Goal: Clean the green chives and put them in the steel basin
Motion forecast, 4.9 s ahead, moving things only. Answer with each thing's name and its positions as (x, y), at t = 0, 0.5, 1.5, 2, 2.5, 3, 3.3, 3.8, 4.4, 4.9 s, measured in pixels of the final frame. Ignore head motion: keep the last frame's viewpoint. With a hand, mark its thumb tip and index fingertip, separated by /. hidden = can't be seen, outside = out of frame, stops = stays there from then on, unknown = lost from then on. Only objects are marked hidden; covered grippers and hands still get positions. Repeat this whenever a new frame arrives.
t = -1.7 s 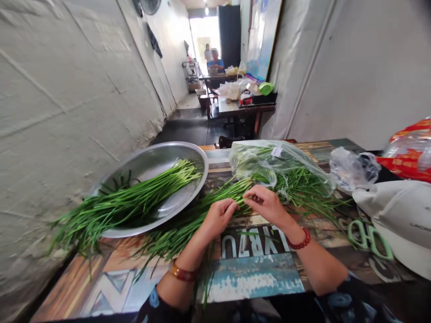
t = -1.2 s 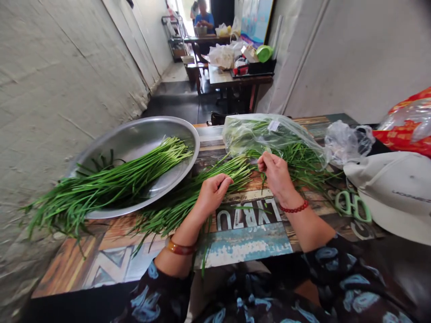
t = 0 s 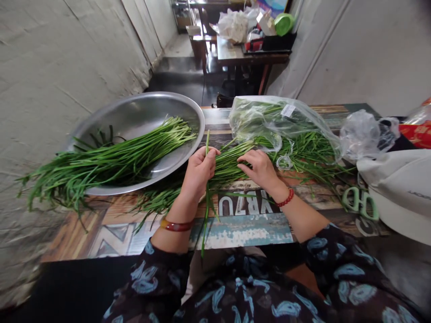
small bunch of green chives: (207, 172) (215, 176) (222, 176) (221, 184) (225, 177) (224, 176) (225, 176) (222, 176) (222, 177) (217, 175)
left hand: (219, 150)/(219, 156) (231, 156)/(231, 162) (238, 162)/(244, 164) (241, 168)/(241, 175) (241, 168)/(241, 172) (239, 167)/(239, 171) (240, 167)/(237, 175) (240, 167)/(238, 176) (242, 166)/(241, 176) (238, 164)/(238, 174)
right hand: (238, 165)/(238, 164) (258, 156)/(255, 158) (265, 150)/(258, 153) (258, 153)/(254, 149) (254, 155)/(254, 155) (249, 160)/(250, 163) (249, 155)/(249, 158) (246, 162)/(246, 161) (248, 155)/(248, 157) (251, 155)/(248, 156)

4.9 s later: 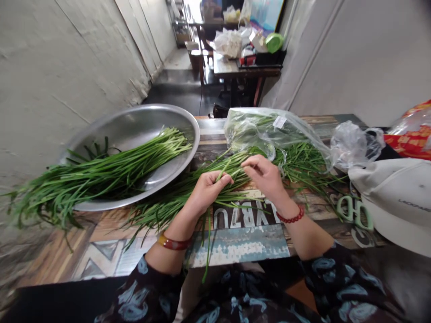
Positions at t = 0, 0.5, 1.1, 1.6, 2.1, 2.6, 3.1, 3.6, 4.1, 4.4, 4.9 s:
left hand: (233, 177)/(233, 186) (237, 179)/(234, 185) (236, 177)/(232, 185) (235, 176)/(234, 185) (231, 177)/(232, 184) (236, 180)/(231, 191) (234, 178)/(229, 189) (235, 180)/(228, 191) (227, 173)/(227, 181) (221, 169)/(222, 172) (223, 169)/(223, 174)
right hand: (246, 168)/(243, 169) (245, 170)/(243, 175) (260, 157)/(256, 164) (237, 172)/(235, 174) (257, 163)/(254, 172) (246, 171)/(244, 175) (243, 172)/(243, 171) (242, 174)/(239, 176) (253, 165)/(252, 168) (238, 195)/(240, 199) (240, 199)/(242, 205)

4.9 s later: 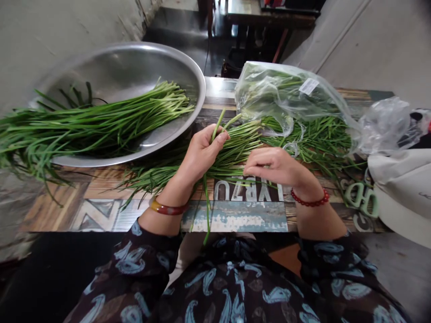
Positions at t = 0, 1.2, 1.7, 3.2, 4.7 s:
small bunch of green chives: (209, 154) (215, 162) (215, 160) stops
left hand: (229, 135)/(227, 142) (242, 157)/(236, 163) (241, 152)/(235, 161) (245, 155)/(233, 161) (243, 158)/(233, 163)
right hand: (244, 172)/(245, 179) (261, 136)/(257, 143) (254, 145)/(253, 142) (247, 144)/(246, 145) (249, 138)/(248, 145)

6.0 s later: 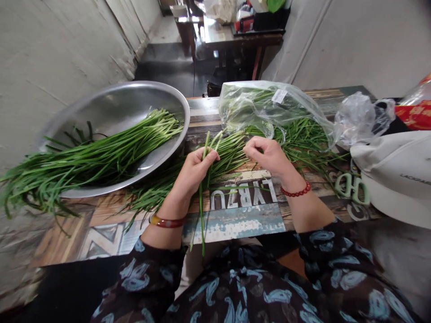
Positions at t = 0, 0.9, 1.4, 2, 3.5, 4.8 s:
small bunch of green chives: (203, 167) (197, 168) (196, 167) (200, 170) (202, 171) (208, 176)
left hand: (220, 153)/(218, 162) (213, 148)/(213, 156) (211, 146)/(212, 154) (217, 149)/(216, 156) (225, 160)/(221, 167) (233, 166)/(226, 175)
right hand: (243, 150)/(247, 157) (237, 161)/(236, 163) (241, 158)/(239, 162) (241, 166)/(242, 168) (241, 150)/(240, 149) (229, 161)/(231, 154)

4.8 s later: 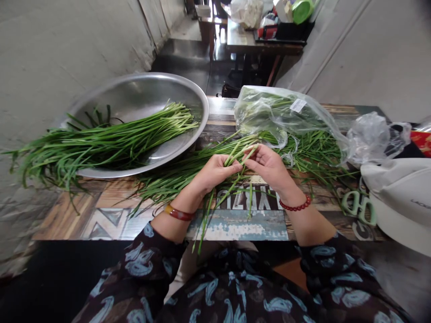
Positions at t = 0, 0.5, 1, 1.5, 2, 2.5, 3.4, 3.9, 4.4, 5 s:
left hand: (247, 167)/(237, 174) (245, 166)/(236, 172) (242, 166)/(231, 171) (244, 166)/(234, 172) (244, 164)/(235, 170) (247, 164)/(236, 174) (251, 173)/(238, 177) (247, 169)/(239, 172) (230, 148)/(223, 161) (238, 156)/(232, 163)
right hand: (244, 160)/(245, 154) (256, 152)/(260, 141) (289, 143)/(281, 142) (245, 163)/(243, 164) (281, 136)/(275, 153) (247, 157)/(244, 161) (246, 156)/(248, 162) (255, 149)/(253, 151) (274, 136)/(266, 141) (255, 161)/(251, 164)

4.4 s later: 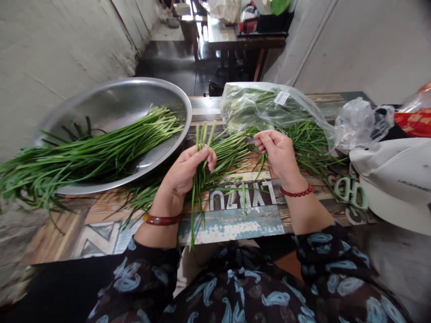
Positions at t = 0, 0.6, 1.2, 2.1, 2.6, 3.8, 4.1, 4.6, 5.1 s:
left hand: (213, 150)/(209, 163) (225, 156)/(220, 164) (230, 162)/(230, 166) (231, 165)/(224, 171) (233, 168)/(225, 172) (232, 165)/(224, 170) (225, 154)/(221, 163) (223, 151)/(220, 158) (223, 151)/(223, 155)
right hand: (260, 132)/(253, 138) (244, 159)/(241, 162) (238, 160)/(238, 164) (244, 149)/(245, 152) (241, 156)/(239, 154) (254, 137)/(253, 145) (251, 143)/(247, 145) (247, 151)/(244, 147) (246, 145)/(245, 147)

